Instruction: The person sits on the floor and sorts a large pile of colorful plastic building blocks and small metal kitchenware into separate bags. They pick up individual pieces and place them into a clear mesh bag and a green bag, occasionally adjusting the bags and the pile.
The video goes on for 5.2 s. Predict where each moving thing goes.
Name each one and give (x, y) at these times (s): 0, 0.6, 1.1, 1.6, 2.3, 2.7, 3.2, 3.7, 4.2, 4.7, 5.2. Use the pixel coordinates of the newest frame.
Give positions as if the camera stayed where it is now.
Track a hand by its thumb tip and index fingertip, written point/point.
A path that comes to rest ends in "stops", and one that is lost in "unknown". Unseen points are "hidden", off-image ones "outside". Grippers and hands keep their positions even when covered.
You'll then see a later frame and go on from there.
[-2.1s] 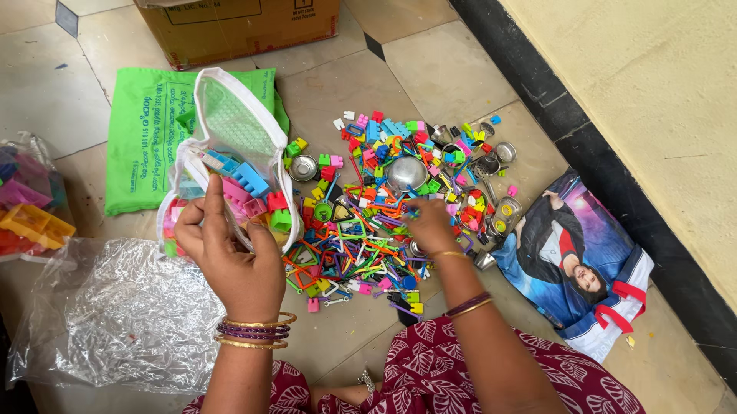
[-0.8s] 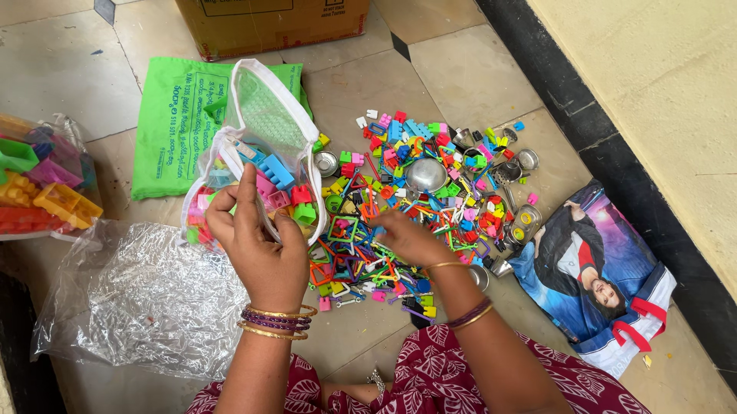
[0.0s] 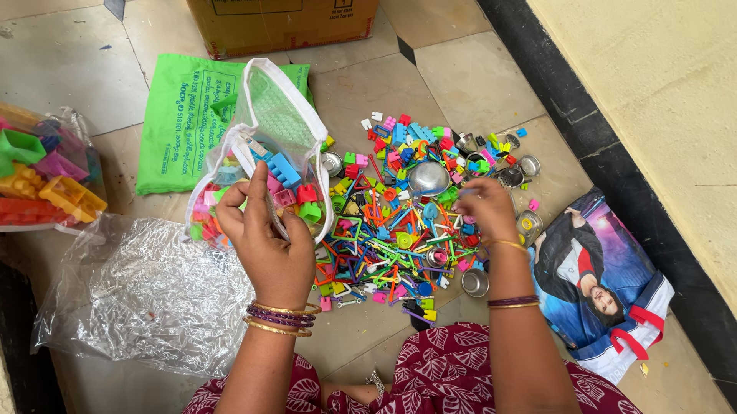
clear mesh bag with white trim: (263, 164) (262, 164) (260, 170) (251, 176) (261, 165) (259, 167) (255, 168) (250, 177) (249, 177) (253, 174) (254, 170)
large steel toy bowl: (428, 178) (428, 178) (428, 178) (428, 178) (428, 178) (428, 178) (428, 178) (428, 178) (428, 178) (429, 182) (344, 246)
light pink block: hidden (459, 209) (430, 158) hidden hidden hidden hidden hidden hidden hidden hidden
lavender-blue block: (469, 192) (464, 183) (457, 169) hidden hidden hidden hidden hidden hidden hidden hidden
green block: hidden hidden hidden hidden hidden hidden (451, 207) (432, 149) hidden hidden hidden
left hand: (282, 213)/(259, 162) (283, 213)/(260, 163) (288, 216)/(259, 164) (282, 220)/(244, 169) (284, 215)/(254, 166) stops
right hand: (464, 196)/(466, 187) (454, 217)/(461, 208) (427, 168)/(444, 157) (405, 163)/(411, 139) (452, 211)/(457, 204) (472, 196)/(480, 192) (441, 210)/(452, 200) (417, 139)/(419, 129) (411, 149)/(427, 129) (420, 199)/(435, 173) (360, 251)/(366, 213)

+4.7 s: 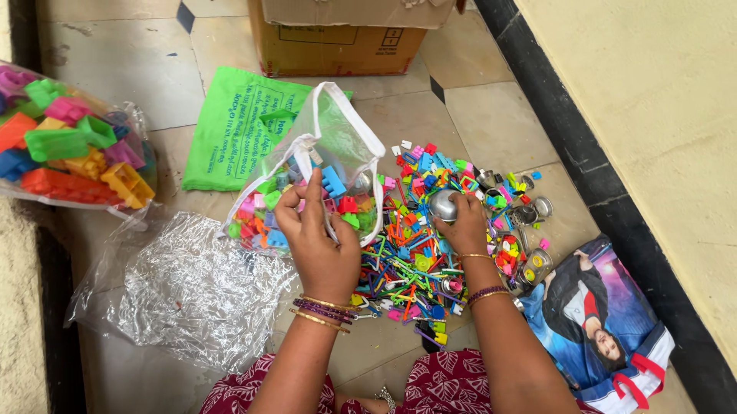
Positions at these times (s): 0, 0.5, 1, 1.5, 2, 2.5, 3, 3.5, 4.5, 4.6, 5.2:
large steel toy bowl: (444, 206) (368, 255) (368, 261) stops
small light blue block: hidden hidden (457, 234) (420, 163) hidden hidden hidden hidden hidden hidden hidden
right hand: (435, 221)/(452, 198) (381, 261)/(389, 227) (451, 238)/(458, 229) (410, 171)/(429, 164) (462, 186)/(465, 183) (454, 233)/(464, 224) (461, 216)/(461, 203) (453, 230)/(464, 217) (445, 177)/(456, 164) (462, 200)/(471, 190) (462, 220)/(469, 216)

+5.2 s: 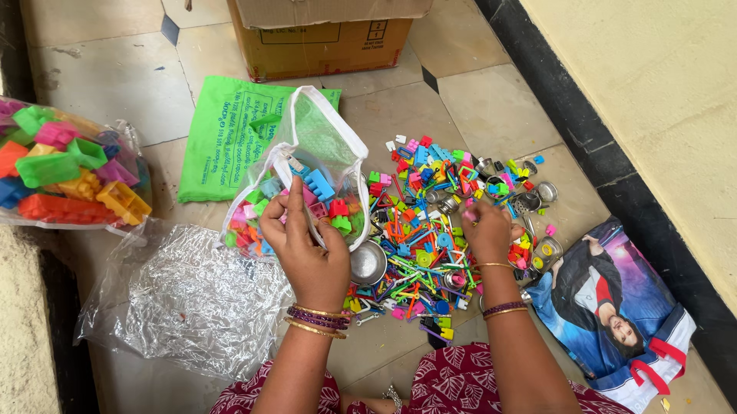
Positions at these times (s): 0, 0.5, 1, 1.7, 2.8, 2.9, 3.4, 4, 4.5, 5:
pink block: (470, 214) (414, 184) (423, 193) hidden hidden hidden hidden hidden hidden hidden
small coral block: hidden hidden hidden hidden (395, 177) (396, 155) hidden hidden hidden hidden
green square block: hidden hidden hidden hidden hidden hidden hidden (387, 162) (347, 159) hidden
right hand: (462, 215)/(470, 210) (419, 186)/(413, 172) (415, 197)/(423, 170) (379, 200)/(380, 191) (388, 179)/(391, 172) (390, 158)/(397, 149) (379, 154)/(384, 145) (383, 168)/(387, 154) (366, 146)/(370, 142) (367, 168)/(357, 173)

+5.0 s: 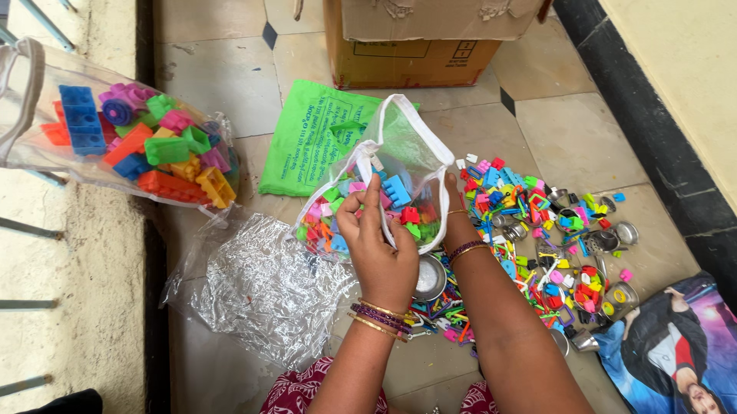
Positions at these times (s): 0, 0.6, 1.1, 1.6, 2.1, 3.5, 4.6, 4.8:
clear mesh bag with white trim: (382, 184) (376, 183) (376, 186) (386, 178) (395, 177) stops
green square block: hidden (494, 144) (374, 185) (375, 164) (385, 165) stops
right hand: (431, 177)/(419, 180) (483, 153)/(502, 139) (544, 234)/(556, 218) (464, 264)/(496, 237) (448, 266)/(441, 255) (519, 243)/(542, 226) (565, 231)/(569, 219) (603, 234)/(600, 227)

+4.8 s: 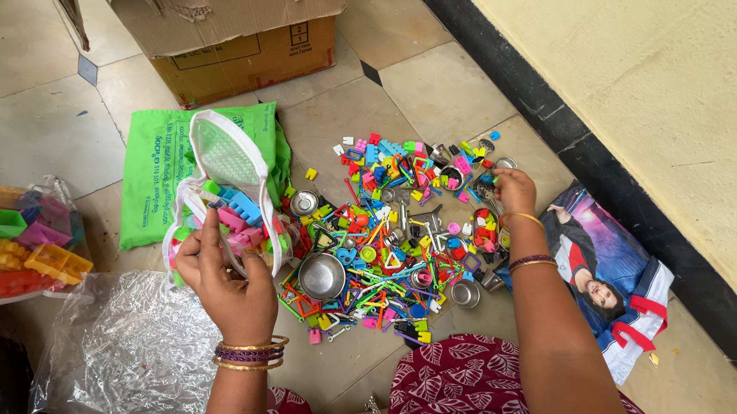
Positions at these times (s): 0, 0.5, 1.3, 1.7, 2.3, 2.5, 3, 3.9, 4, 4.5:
clear mesh bag with white trim: (230, 201) (226, 202) (216, 201) (213, 203) (206, 205) (207, 209) (206, 217) stops
left hand: (246, 254)/(210, 210) (244, 252)/(208, 211) (240, 247)/(206, 206) (239, 250)/(204, 206) (239, 245)/(204, 206) (241, 251)/(202, 209) (237, 252)/(184, 217) stops
right hand: (500, 178)/(496, 172) (485, 181)/(482, 178) (402, 171)/(402, 151) (410, 166)/(423, 169) (395, 188)/(413, 178) (400, 171)/(407, 173) (260, 160)/(260, 166) (311, 202)/(312, 186) (311, 203)/(311, 190) (247, 168)/(257, 153)

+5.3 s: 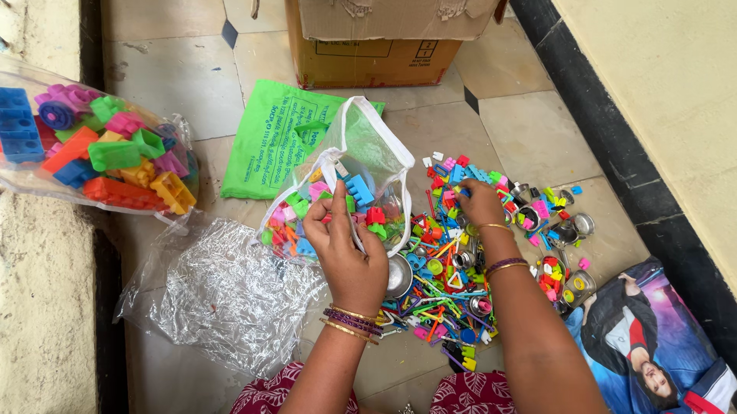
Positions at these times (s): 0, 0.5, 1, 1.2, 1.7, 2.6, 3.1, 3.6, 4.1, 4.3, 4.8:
pale yellow block: hidden hidden (466, 165) (460, 164) (343, 178) hidden hidden hidden hidden hidden hidden
dark blue block: (464, 192) (471, 183) (479, 171) (457, 174) (359, 183) (346, 166) (340, 169) stops
red square block: hidden hidden hidden hidden hidden (481, 197) (455, 157) (336, 184) hidden hidden hidden
left hand: (360, 231)/(337, 183) (359, 229)/(336, 182) (359, 229)/(335, 181) (358, 230)/(331, 182) (359, 231)/(332, 184) (358, 226)/(340, 184) (360, 222)/(328, 183) (374, 224)/(322, 187) stops
right hand: (458, 195)/(462, 184) (455, 201)/(459, 190) (465, 173)/(470, 162) (462, 176)/(471, 161) (378, 184)/(381, 156) (478, 204)/(481, 187) (451, 169)/(464, 147) (375, 174)/(382, 152) (472, 193)/(489, 170) (468, 192)/(484, 169) (467, 175)/(488, 154)

